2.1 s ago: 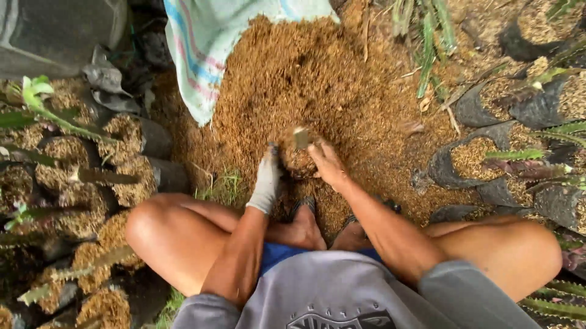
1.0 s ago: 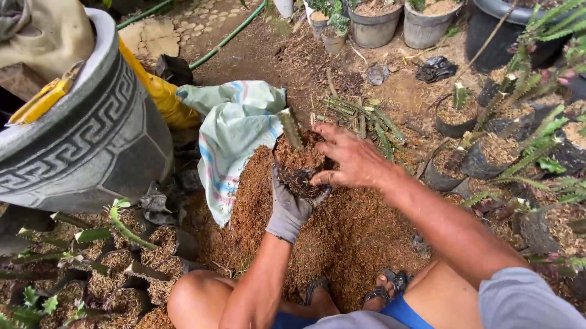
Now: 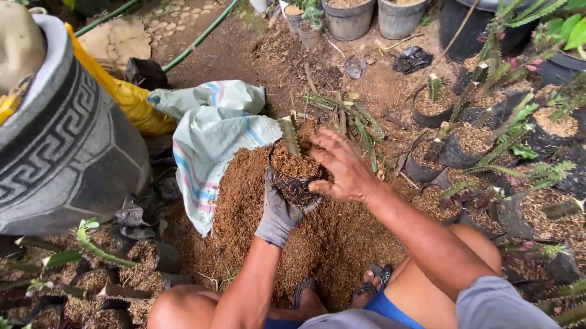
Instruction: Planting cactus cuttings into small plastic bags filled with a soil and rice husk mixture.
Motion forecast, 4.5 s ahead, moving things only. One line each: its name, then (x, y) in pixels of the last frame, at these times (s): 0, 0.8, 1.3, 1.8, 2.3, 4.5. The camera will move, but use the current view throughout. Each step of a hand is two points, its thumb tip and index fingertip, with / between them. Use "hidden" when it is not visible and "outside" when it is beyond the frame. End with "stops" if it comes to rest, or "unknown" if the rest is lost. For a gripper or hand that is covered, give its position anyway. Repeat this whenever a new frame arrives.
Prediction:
soil-filled black bag with cactus cutting: (297, 171) (298, 173) (304, 166) (297, 200) (293, 232) (277, 213)
left hand: (271, 165)/(301, 160) (274, 173)/(297, 160) (279, 174)/(285, 159) (288, 197)/(282, 183) (282, 237)/(269, 227) (253, 207)/(270, 199)
right hand: (308, 188)/(307, 151) (322, 177)/(319, 140) (319, 159)/(322, 133) (307, 184)/(307, 169) (295, 216)/(293, 207) (301, 178)/(283, 182)

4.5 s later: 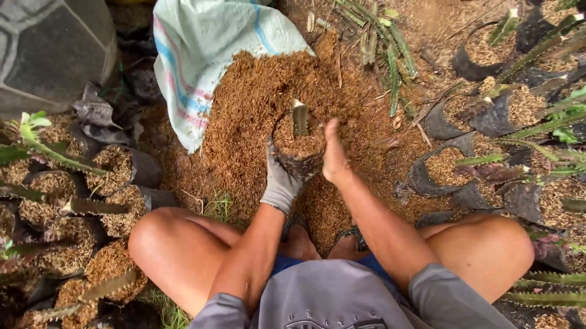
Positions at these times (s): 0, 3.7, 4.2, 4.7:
soil-filled black bag with cactus cutting: (299, 146) (53, 183) (74, 169) hidden
left hand: (271, 133)/(292, 126) (95, 209)/(60, 195) (62, 186)/(84, 201) (160, 150)/(163, 151)

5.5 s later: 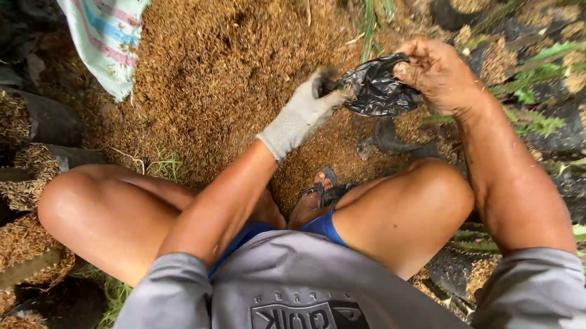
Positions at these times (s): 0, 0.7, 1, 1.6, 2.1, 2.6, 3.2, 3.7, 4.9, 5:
small black plastic bag: (380, 87) (304, 78) (286, 85) (243, 113) (247, 117) (247, 123) (248, 128) (259, 112) (245, 130) (244, 121)
left hand: (345, 100)/(342, 74) (303, 92)/(282, 60) (252, 86)/(252, 84) (219, 101)/(212, 103) (221, 106)/(218, 110) (241, 112)/(238, 116) (247, 135)/(233, 116) (239, 116)/(231, 106) (224, 123)/(217, 123) (223, 125)/(215, 121)
right hand: (397, 74)/(396, 62) (310, 61)/(312, 28) (312, 64)/(314, 40) (266, 85)/(274, 61) (277, 108)/(283, 83) (258, 104)/(257, 113) (250, 121)/(252, 118) (282, 45)/(280, 35) (240, 141)/(250, 138) (250, 113)/(257, 97)

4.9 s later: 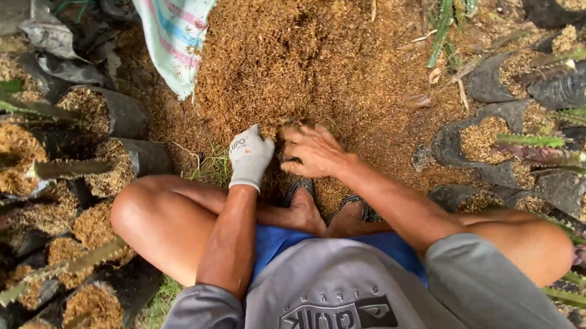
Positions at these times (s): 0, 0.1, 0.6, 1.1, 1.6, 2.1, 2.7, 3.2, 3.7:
small black plastic bag: (287, 146) (286, 138) (286, 147) (286, 147) (286, 147) (286, 147) (286, 147) (297, 151) (302, 156)
long green cactus cutting: (441, 33) (441, 33) (441, 33) (441, 33) (431, 7) (368, 109) (301, 142) (305, 137) (308, 153)
left hand: (267, 141)/(261, 139) (266, 143)/(259, 137) (265, 137)/(249, 128) (274, 108)/(252, 85) (278, 100)/(272, 90) (352, 129)/(320, 45) (296, 150)/(289, 131) (287, 149)/(287, 133) (292, 159)/(296, 145)
right hand: (282, 163)/(292, 158) (294, 134)/(302, 117) (418, 94)/(418, 88) (415, 55)/(421, 53) (430, 47)/(427, 44) (402, 47)/(399, 42) (356, 142)/(348, 138) (316, 149)/(315, 142) (312, 141)/(305, 136)

